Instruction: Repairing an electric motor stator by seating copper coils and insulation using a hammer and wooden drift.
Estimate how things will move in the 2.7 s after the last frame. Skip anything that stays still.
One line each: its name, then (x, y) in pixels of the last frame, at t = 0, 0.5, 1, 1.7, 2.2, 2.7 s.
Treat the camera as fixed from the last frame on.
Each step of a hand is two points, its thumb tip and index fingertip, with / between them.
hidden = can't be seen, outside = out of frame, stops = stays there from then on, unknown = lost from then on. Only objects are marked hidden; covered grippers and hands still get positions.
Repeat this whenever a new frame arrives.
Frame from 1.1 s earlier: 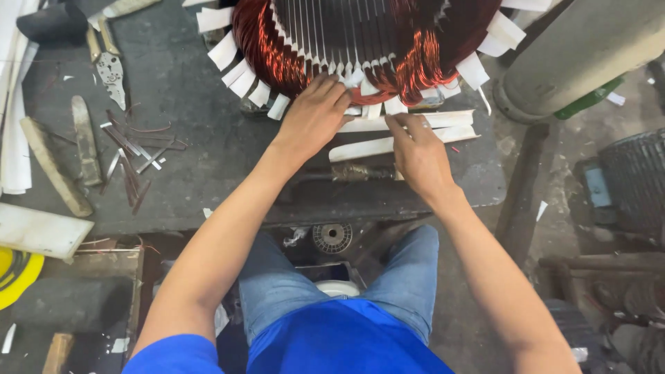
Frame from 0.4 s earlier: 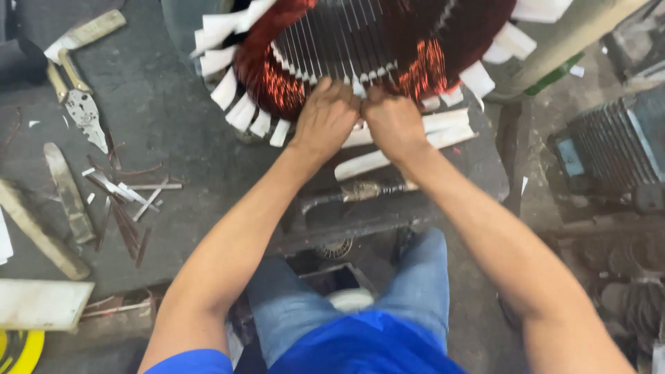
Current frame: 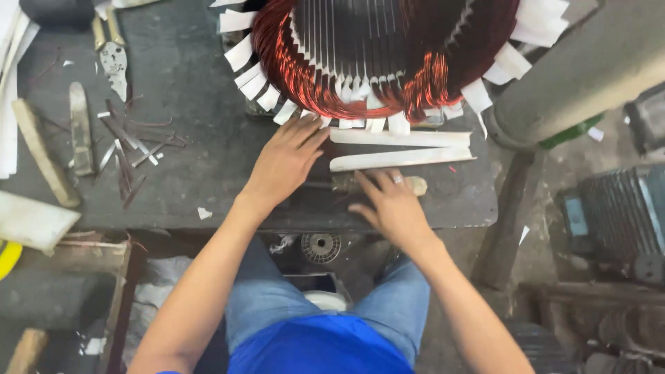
black-headed hammer with worn handle: (351, 182) (483, 180) (416, 143) (390, 154) (354, 166) (404, 155)
left hand: (321, 147)/(330, 122) (280, 167)/(282, 164) (293, 171)/(292, 179) stops
right hand: (358, 194)/(359, 164) (434, 222)/(440, 222) (412, 172)/(394, 190) (366, 166)/(357, 190) (359, 181)/(354, 212) (400, 180)/(411, 195)

